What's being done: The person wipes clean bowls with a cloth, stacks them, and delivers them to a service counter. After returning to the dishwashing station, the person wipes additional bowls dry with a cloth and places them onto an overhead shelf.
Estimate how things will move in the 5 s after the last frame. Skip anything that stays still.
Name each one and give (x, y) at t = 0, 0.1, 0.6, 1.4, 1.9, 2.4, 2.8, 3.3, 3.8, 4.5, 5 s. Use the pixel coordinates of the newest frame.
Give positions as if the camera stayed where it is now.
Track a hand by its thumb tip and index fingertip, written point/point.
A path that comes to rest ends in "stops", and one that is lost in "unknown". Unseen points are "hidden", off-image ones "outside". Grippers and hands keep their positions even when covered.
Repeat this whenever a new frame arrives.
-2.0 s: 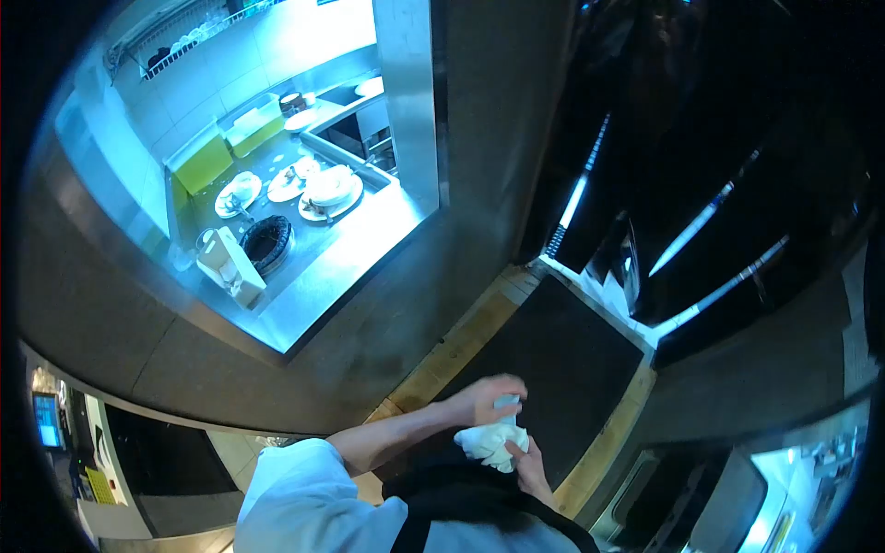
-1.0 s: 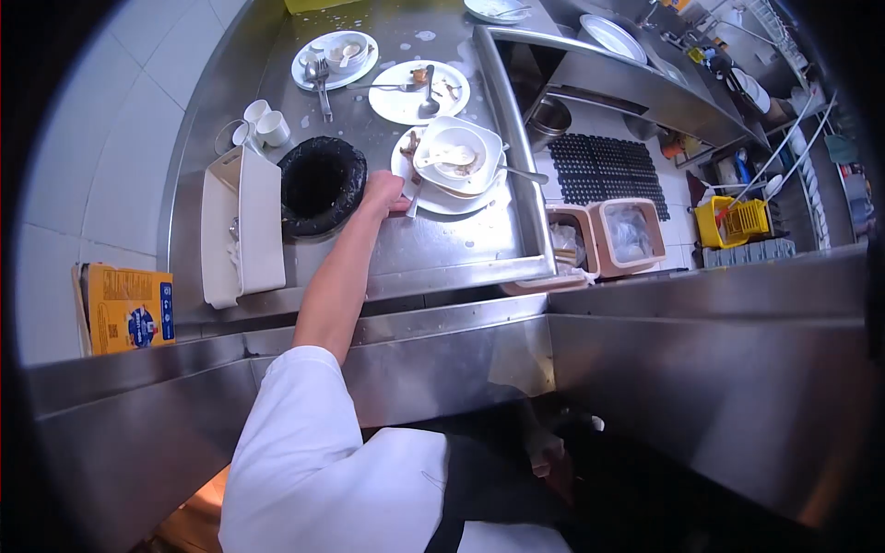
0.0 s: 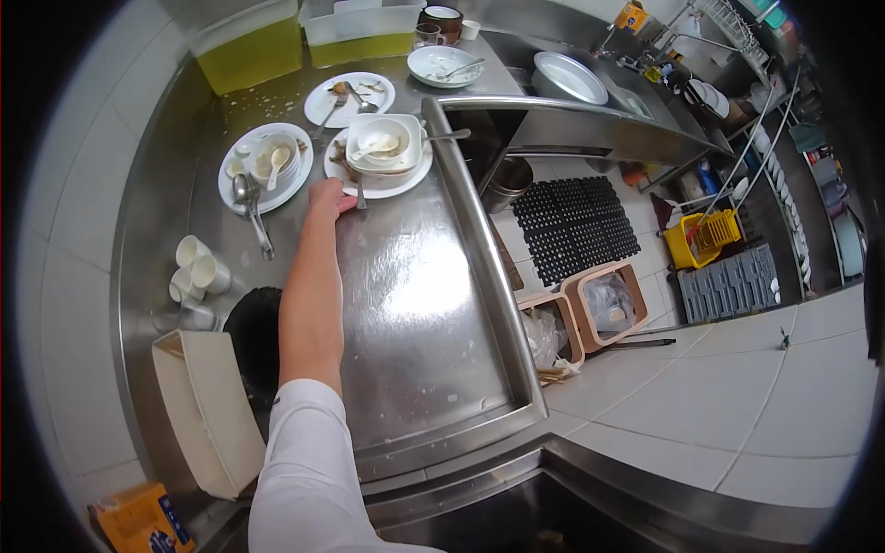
white cloth: hidden hidden hidden (539, 530) (699, 474) (766, 434) (802, 433) (813, 433) (767, 414) (755, 282) (777, 302)
dirty plate stacked with bowls: (379, 152) (377, 145) (367, 124) (367, 124) hidden hidden hidden hidden hidden hidden hidden
white plate with scraps and cutlery: (348, 98) (348, 93) (333, 86) (333, 86) hidden hidden hidden hidden hidden hidden hidden
black strip curtain: (731, 461) (731, 461) (731, 461) (731, 461) (731, 461) (762, 458) (761, 459) (768, 454) hidden hidden hidden
left hand: (339, 179)/(341, 178) (340, 169)/(342, 169) (372, 164)/(364, 158) outside/(563, 539) (582, 507)/(571, 478) (738, 406)/(740, 398) (676, 401)/(669, 393) (676, 377)/(670, 387) (714, 321)/(707, 319) (771, 275)/(770, 271) (793, 260)/(792, 259)
right hand: (542, 523)/(540, 521) (539, 521)/(538, 520) (544, 530)/(547, 525) outside/(561, 545) (730, 485)/(739, 478) (789, 438)/(792, 435) (815, 446)/(818, 444) (836, 440)/(834, 442) (785, 397)/(785, 400) (774, 283)/(768, 279) (793, 295)/(789, 294)

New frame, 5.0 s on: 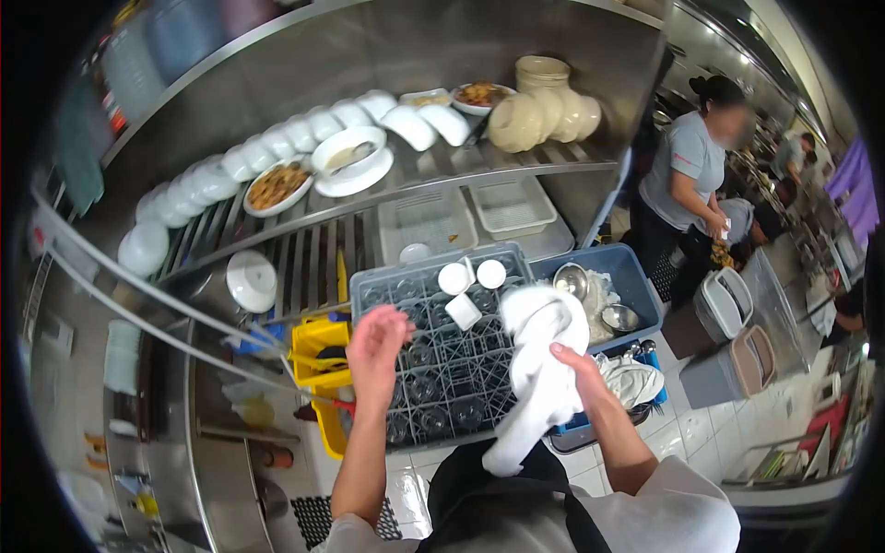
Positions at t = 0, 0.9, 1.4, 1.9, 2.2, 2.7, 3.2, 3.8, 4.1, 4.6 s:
white cloth: (539, 362) (559, 344) (476, 316) (476, 428) (429, 398) (466, 422) (480, 392) stops
white square bowl: (445, 123) (449, 111) (469, 293) (409, 393) (395, 394) (419, 381) (387, 317) stops
small white square dish: (463, 311) (463, 311) (463, 311) (463, 311) (463, 311) (463, 311) (458, 307) (491, 290) (491, 294) (434, 254)
small white stacked sauce dishes: (455, 278) (455, 278) (455, 278) (455, 278) (455, 278) (455, 278) (455, 278) (458, 281) (453, 287) (428, 253)
left hand: (399, 320)/(393, 305) (460, 105)/(450, 100) (465, 350)/(466, 339) (382, 424)/(395, 407) (373, 375)/(386, 368) (387, 368)/(399, 372) (368, 301)/(359, 311) (449, 264)/(470, 247) (455, 262)/(466, 259) (421, 231)/(418, 226)
right hand: (553, 348)/(538, 345) (572, 313)/(572, 303) (483, 291)/(481, 286) (444, 370)/(432, 367) (379, 433)/(374, 417) (445, 356)/(435, 358) (460, 303)/(466, 281) (495, 267)/(487, 264) (492, 274)/(486, 263) (431, 235)/(432, 226)

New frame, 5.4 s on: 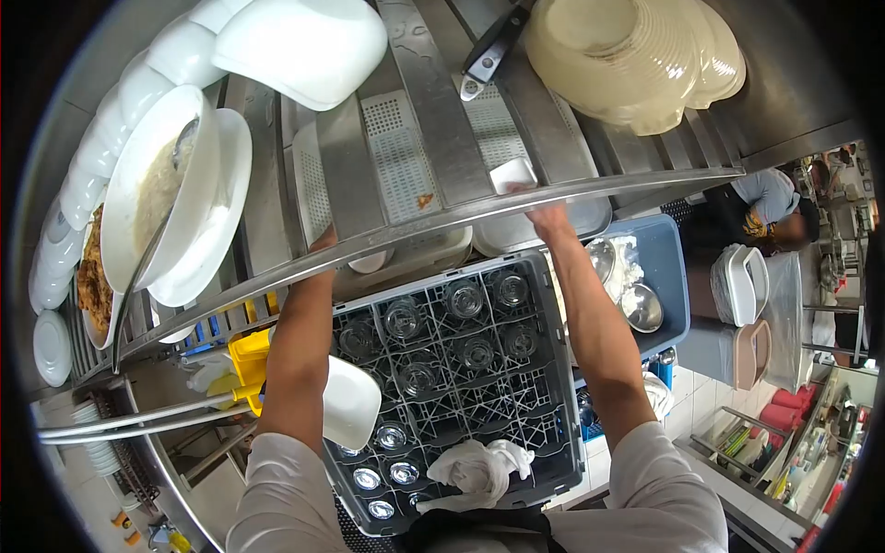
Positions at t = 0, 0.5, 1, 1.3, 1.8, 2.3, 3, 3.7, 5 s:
small white stacked sauce dishes: (389, 242) (393, 219) (478, 160) hidden hidden hidden hidden hidden hidden
small white round saucer: (366, 259) (392, 245) (474, 172) hidden hidden hidden hidden hidden hidden
large white perforated basket: (387, 187) (387, 187) (387, 187) (376, 192) (360, 190) (250, 284) (207, 445) outside outside
left hand: (356, 225)/(353, 218) (365, 213)/(363, 205) (433, 153)/(434, 149) (316, 190)/(298, 186) (281, 209)/(286, 210) (203, 325)/(202, 313) (196, 525)/(190, 510) outside unknown
right hand: (508, 180)/(508, 172) (405, 220)/(410, 197) (474, 163)/(459, 159) (546, 138)/(532, 133) (541, 144)/(543, 139) (573, 222)/(583, 198) (378, 529)/(348, 516) outside unknown

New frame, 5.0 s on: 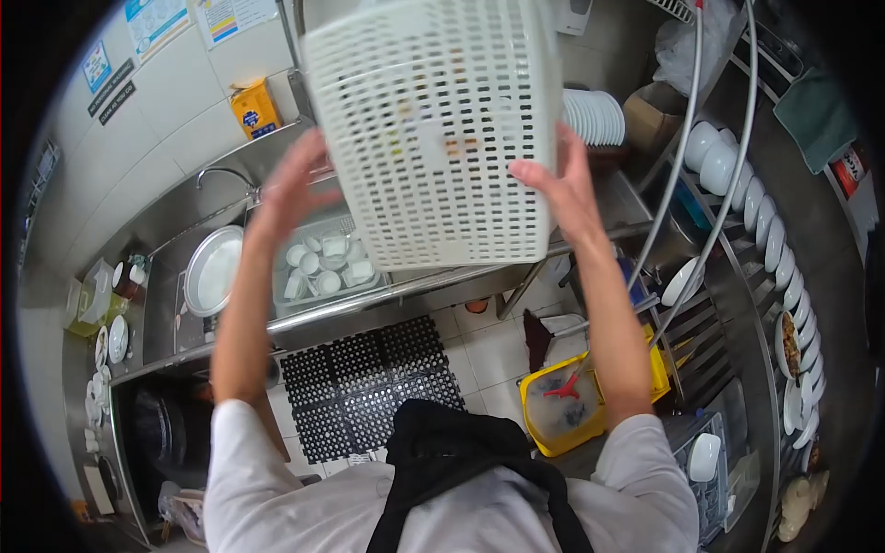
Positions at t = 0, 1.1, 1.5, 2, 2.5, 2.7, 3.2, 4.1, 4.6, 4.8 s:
large white perforated basket: (436, 131) (484, 331) (511, 349) (648, 381) (692, 403) (702, 418) (690, 415) (702, 413) (723, 406) (726, 418)
gray plastic lid: (735, 432) (735, 432) (735, 432) (735, 432) (711, 438) (711, 438) (720, 442) (752, 444) (746, 444) (734, 450)
left hand: (297, 145)/(328, 134) (413, 321)/(425, 313) (465, 347)/(479, 346) (651, 392)/(635, 395) (684, 395)/(685, 398) (691, 406)/(696, 405) (683, 403)/(687, 404) (702, 395)/(704, 396) (725, 388)/(726, 392) (728, 391)/(730, 396)
right hand: (519, 166)/(554, 125) (556, 319)/(552, 325) (690, 425)/(691, 418) (722, 487)/(722, 486) (704, 481)/(703, 482) (707, 484)/(706, 485) (713, 484)/(714, 483) (758, 465)/(757, 465) (754, 460)/(753, 462) (736, 478)/(737, 478)

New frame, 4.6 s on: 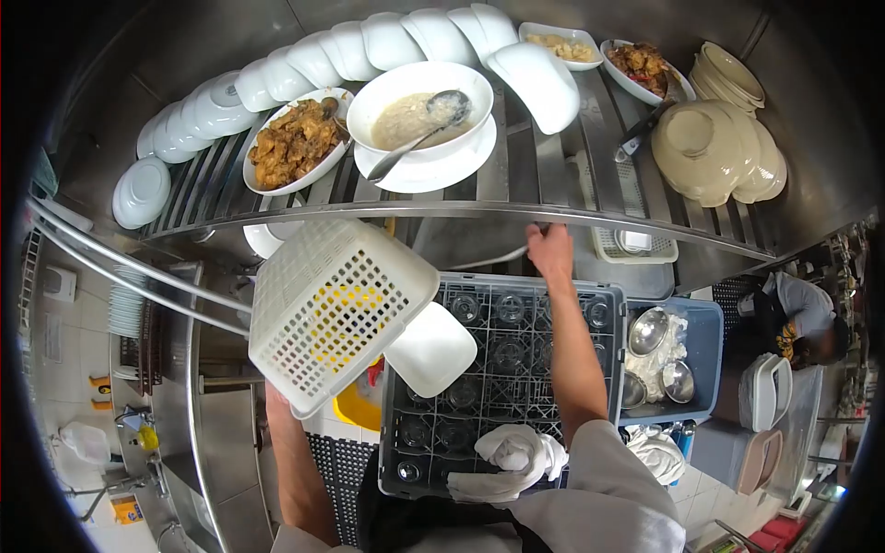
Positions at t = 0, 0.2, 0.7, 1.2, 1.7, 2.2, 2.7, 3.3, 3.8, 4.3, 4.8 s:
white cloth: (513, 460) (513, 460) (513, 460) (513, 460) (513, 460) (513, 460) (513, 460) (526, 531) (527, 455) (523, 454) (560, 458)
white square bowl: (431, 348) (431, 348) (431, 348) (431, 348) (431, 348) (431, 348) (431, 348) (431, 348) (432, 346) (510, 436) (520, 456)
large white perforated basket: (339, 312) (378, 294) (445, 242) (486, 213) (475, 218) (485, 229) (512, 223) stops
gray plastic lid: (484, 235) (502, 242) (508, 247) (514, 253) (520, 258) hidden hidden hidden hidden hidden hidden
left hand: (285, 334)/(302, 321) (309, 310)/(326, 299) (366, 217)/(385, 207) (459, 263)/(450, 257) (456, 279)/(443, 273) (414, 275)/(405, 250) (366, 501)/(366, 500) (356, 382)/(355, 359) (394, 348)/(388, 328) (479, 456)/(473, 431) (490, 476)/(489, 471)
right hand: (532, 223)/(543, 219) (563, 249)/(568, 240) (493, 296)/(518, 234) (509, 229)/(506, 229) (509, 271)/(505, 258) (501, 267)/(503, 258) (515, 375)/(525, 372) outside (493, 485)/(529, 465) (517, 478)/(523, 458) (575, 456)/(555, 448)

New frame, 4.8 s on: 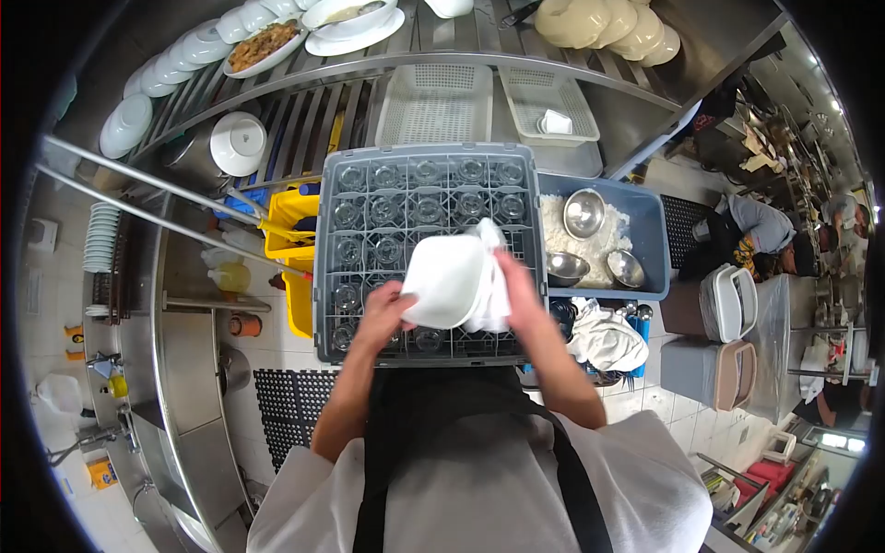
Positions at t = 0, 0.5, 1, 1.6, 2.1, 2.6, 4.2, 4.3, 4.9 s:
white cloth: (488, 283) (445, 234) (486, 305) (524, 317) (519, 326) (466, 321) (481, 312) (474, 313) (428, 312)
white square bowl: (445, 281) (433, 227) (435, 212) stops
white square bowl: outside outside outside outside (454, 287) (411, 292) (427, 199) (428, 198) (432, 209)
white square bowl: hidden hidden outside outside (447, 280) (407, 295) (421, 291) stops
left hand: (412, 293)/(413, 291) (402, 240)/(397, 239) (431, 88)/(411, 62) outside (432, 323)/(436, 312) (412, 323)/(408, 307) (394, 203)/(385, 207) (396, 199)/(386, 204) (393, 303)/(394, 298)
right hand: (493, 255)/(472, 250) (419, 228)/(425, 217) (506, 288)/(494, 277) (555, 288)/(531, 278) (496, 263)/(482, 252) (452, 296)/(465, 280) (483, 304)/(494, 283) (471, 309)/(485, 285) (415, 306)/(412, 281)

